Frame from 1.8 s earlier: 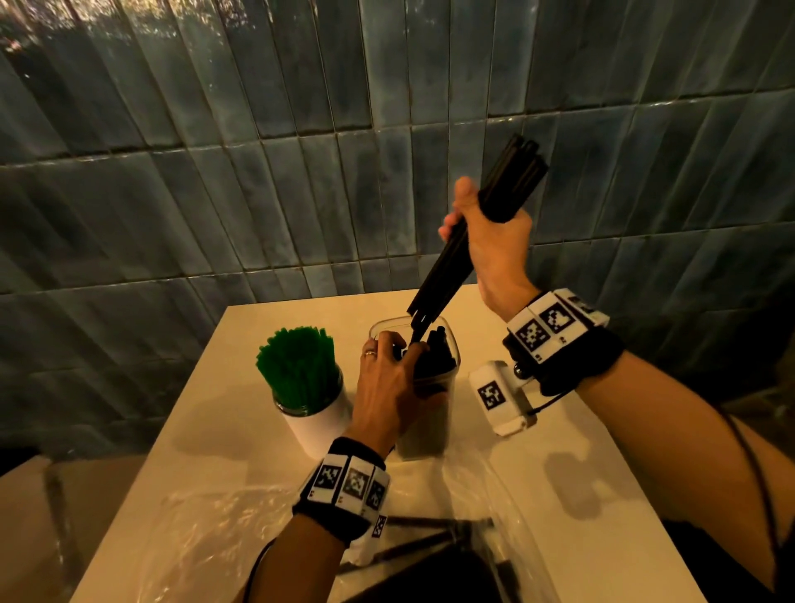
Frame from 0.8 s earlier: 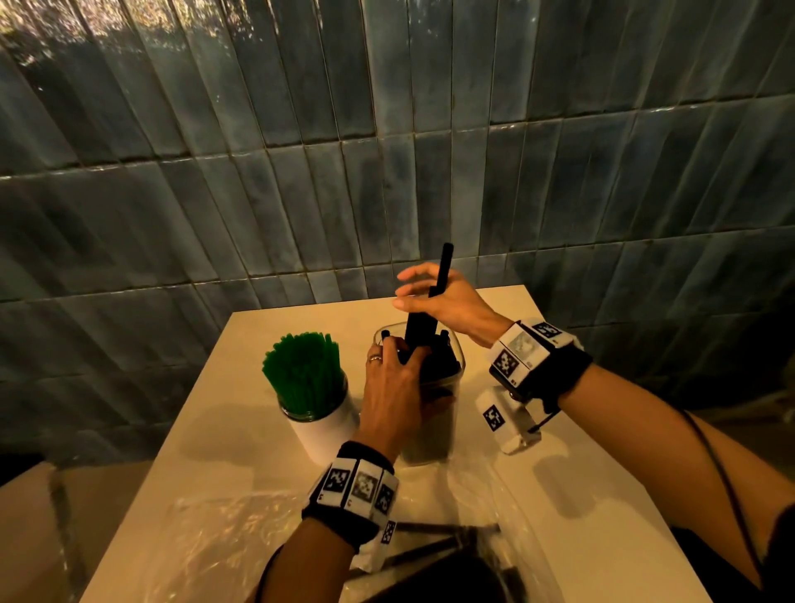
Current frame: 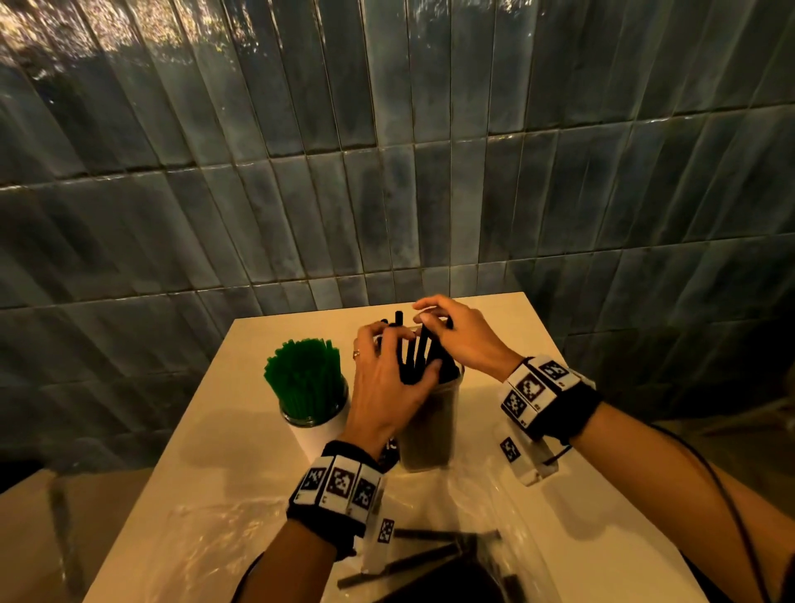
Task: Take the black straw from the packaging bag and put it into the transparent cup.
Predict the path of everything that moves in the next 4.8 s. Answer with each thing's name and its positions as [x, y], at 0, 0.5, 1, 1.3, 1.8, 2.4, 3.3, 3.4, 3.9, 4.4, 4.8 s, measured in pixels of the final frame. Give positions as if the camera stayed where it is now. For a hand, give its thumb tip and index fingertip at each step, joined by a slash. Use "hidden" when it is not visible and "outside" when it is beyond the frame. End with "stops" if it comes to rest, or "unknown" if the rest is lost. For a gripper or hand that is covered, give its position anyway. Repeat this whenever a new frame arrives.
bunch of black straws: hidden hidden hidden hidden hidden hidden [417, 564] [422, 565] [572, 530] [491, 518] [466, 438]
clear plastic straw packaging bag: [437, 548] [437, 548] [437, 548] [437, 548] [437, 548] [425, 599] outside outside [438, 593] [444, 586] [444, 586]
left hand: [436, 362]/[410, 330] [409, 339]/[399, 301] [427, 355]/[414, 348] [422, 356]/[403, 325] [505, 558]/[491, 487] outside/[464, 564] outside/[476, 578] outside/[476, 580] outside/[475, 575] [482, 546]/[458, 488] [472, 480]/[448, 506]
right hand: [422, 314]/[412, 306] [421, 334]/[413, 319] [428, 356]/[416, 337] [427, 362]/[413, 340] [530, 497]/[511, 477] [512, 585]/[477, 577] [472, 593]/[469, 557] [474, 588]/[476, 554] [623, 539]/[607, 536] [531, 516]/[518, 501] [458, 452]/[465, 341]

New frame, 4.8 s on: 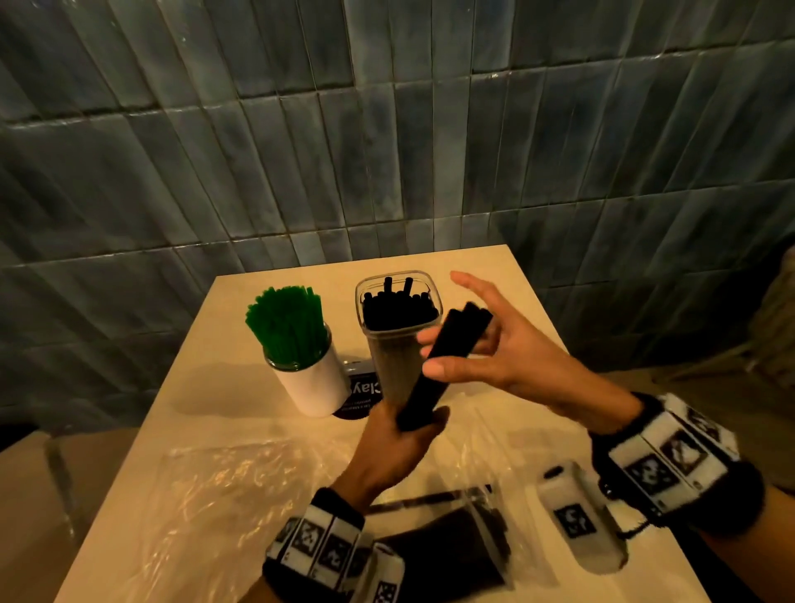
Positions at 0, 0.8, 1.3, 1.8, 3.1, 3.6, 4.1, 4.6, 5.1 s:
bunch of black straws: [441, 367] [501, 193] [435, 259] [422, 274] hidden hidden hidden hidden hidden
bunch of black straws: hidden hidden hidden hidden hidden hidden [415, 520] [426, 504] [491, 480]
left hand: [448, 409]/[425, 430] [447, 318]/[417, 280] [446, 314]/[402, 293] [449, 313]/[403, 281] [445, 596]/[479, 478] [441, 581]/[460, 515] [441, 582]/[461, 520] [446, 587]/[454, 519] [451, 585]/[451, 531]
right hand: [429, 371]/[440, 276] [479, 153]/[474, 172] [400, 247]/[412, 227] [409, 234]/[438, 189] [490, 521]/[477, 526] [473, 523]/[452, 494] [477, 528]/[469, 503] [478, 504]/[474, 473] [526, 488]/[522, 471]

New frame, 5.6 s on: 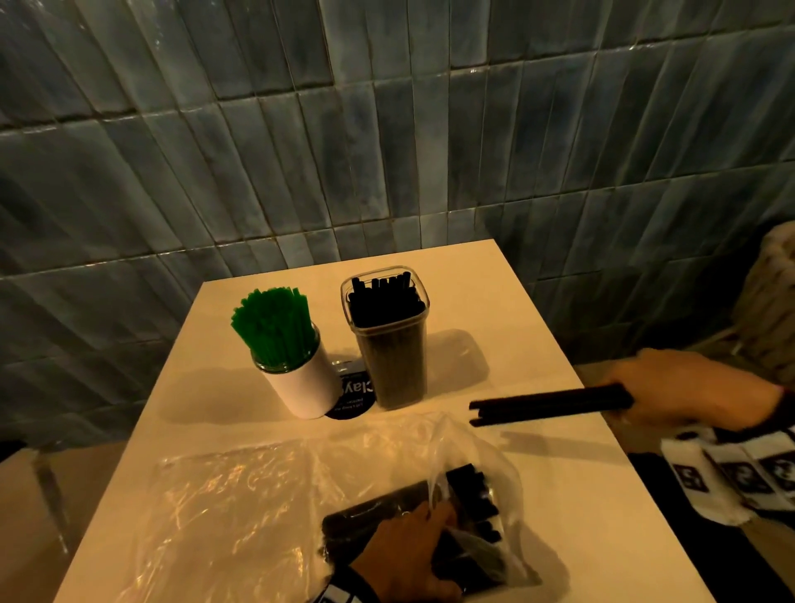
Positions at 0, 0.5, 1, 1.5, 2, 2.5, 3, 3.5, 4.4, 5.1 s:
bunch of black straws: [559, 404] [460, 422] [445, 341] [486, 134] [424, 214] [399, 260] [390, 271] hidden hidden hidden
clear plastic straw packaging bag: [415, 504] [411, 478] [411, 478] [411, 478] [411, 478] [411, 478] [411, 478] [411, 478] [414, 516] [418, 515]
left hand: [464, 589]/[459, 507] [448, 440]/[437, 418] [460, 398]/[452, 396] [439, 316]/[387, 245] [431, 321]/[395, 272] [435, 322]/[387, 268] [432, 300]/[364, 231] [428, 313]/[373, 258] outside/[454, 506] outside/[452, 520]
right hand: [598, 406]/[591, 404] [479, 419]/[469, 396] [409, 364]/[403, 366] [458, 135]/[458, 130] [402, 212]/[403, 211] [374, 257]/[383, 249] [369, 259]/[378, 250] [389, 277]/[380, 262] [494, 520]/[463, 524] [454, 533]/[463, 506]

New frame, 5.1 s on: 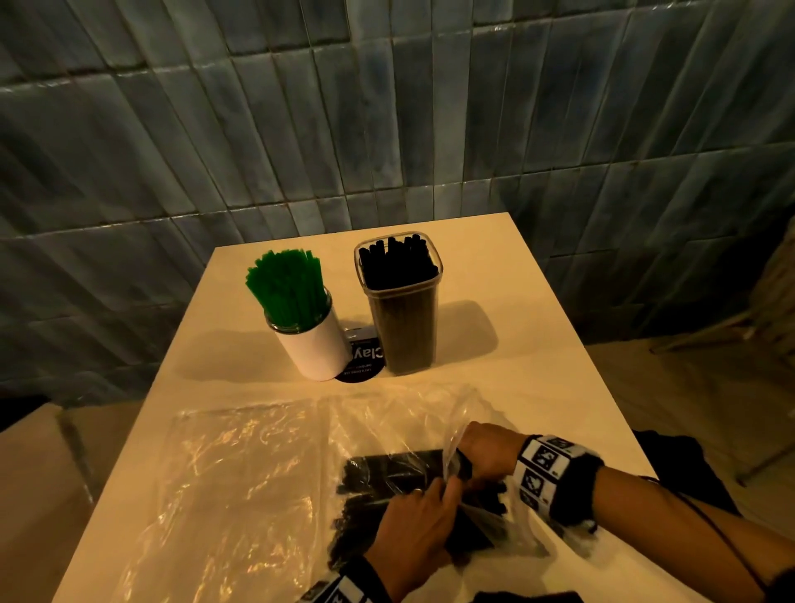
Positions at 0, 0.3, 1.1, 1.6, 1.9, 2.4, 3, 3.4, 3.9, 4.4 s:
bunch of black straws: [410, 470] [419, 457] [566, 373] [502, 338] [462, 326] [413, 307] [535, 182] [497, 107] [421, 157] [399, 209]
clear plastic straw packaging bag: [422, 472] [424, 468] [429, 465] [415, 452] [422, 443] stops
left hand: [449, 551]/[455, 477] [462, 540]/[459, 467] [472, 543]/[456, 432] [465, 465]/[406, 387] [447, 412]/[397, 363] [418, 351]/[409, 359] [447, 268]/[421, 235] [438, 283]/[393, 227] [444, 308]/[418, 268] [440, 303]/[413, 260]
right hand: [457, 490]/[465, 467] [476, 483]/[471, 458] [633, 401]/[605, 377] [570, 363]/[561, 344] [525, 349]/[521, 329] [470, 304]/[459, 204] [507, 170]/[489, 178] [459, 97]/[454, 101] [386, 154]/[385, 152] [382, 218]/[382, 193]

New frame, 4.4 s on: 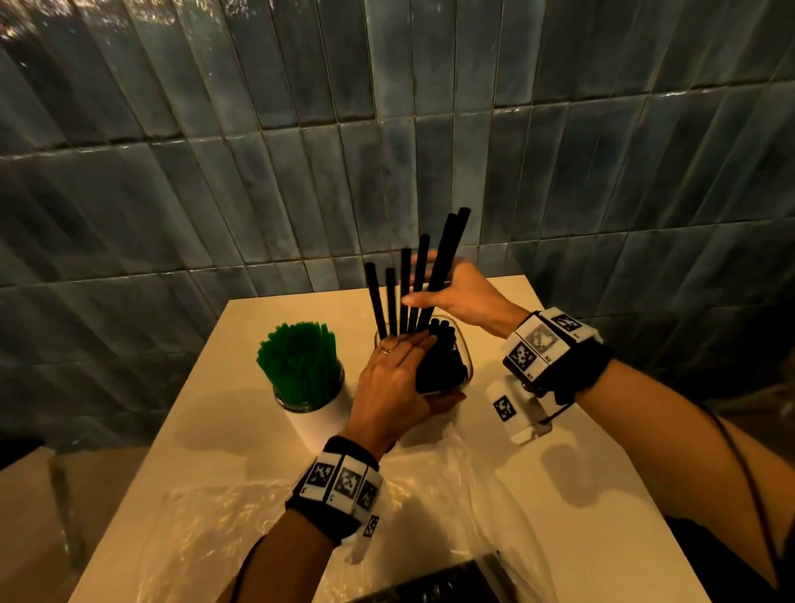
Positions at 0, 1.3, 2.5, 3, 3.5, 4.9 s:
bunch of black straws: [420, 288] [400, 306] hidden hidden hidden hidden
clear plastic straw packaging bag: [435, 535] [435, 535] [435, 535] [435, 535] [435, 535] [426, 572]
left hand: [463, 394]/[433, 341] [447, 384]/[396, 330] [434, 378]/[374, 326] [435, 375]/[375, 328] [484, 582]/[470, 480] outside
right hand: [403, 299]/[404, 273] [438, 301]/[427, 255] [396, 345]/[389, 314] [438, 367]/[428, 331] [518, 534]/[499, 530] outside/[469, 566]

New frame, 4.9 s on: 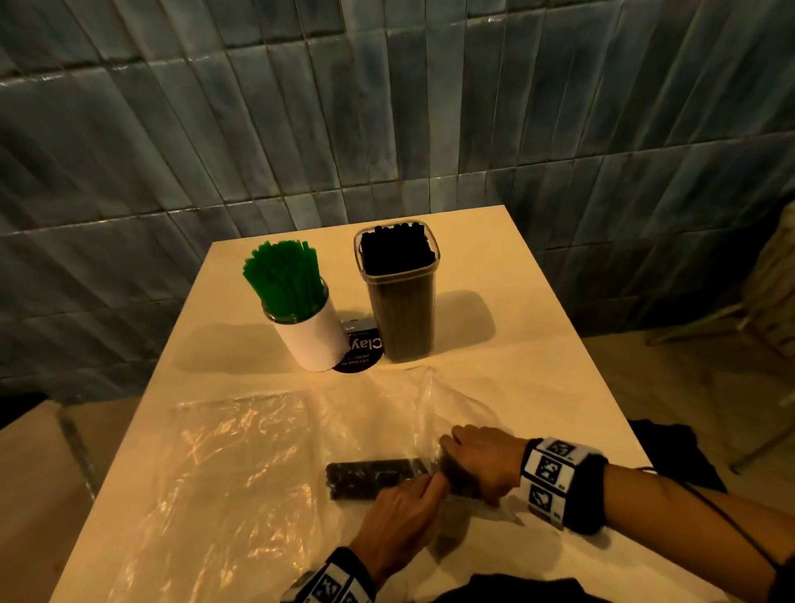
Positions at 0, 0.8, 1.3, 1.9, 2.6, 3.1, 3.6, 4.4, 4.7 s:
bunch of black straws: [404, 479] [420, 462] [439, 441] [553, 305] [433, 332] [469, 235] [537, 94] [443, 133] [424, 132]
clear plastic straw packaging bag: [410, 454] [423, 439] [414, 442] [408, 443] [415, 403] stops
left hand: [446, 514]/[447, 494] [416, 506]/[445, 478] [413, 497]/[437, 480] [454, 526]/[437, 491] [429, 371]/[418, 360] [484, 330]/[472, 293] [442, 282]/[388, 206] [442, 303]/[413, 256] [440, 296]/[411, 251]
right hand: [488, 500]/[446, 443] [483, 484]/[469, 455] [501, 428]/[484, 420] [633, 327]/[607, 315] [439, 350]/[431, 271] [430, 259]/[443, 280] [518, 97]/[528, 108] [425, 111]/[430, 122] [391, 124]/[401, 142]

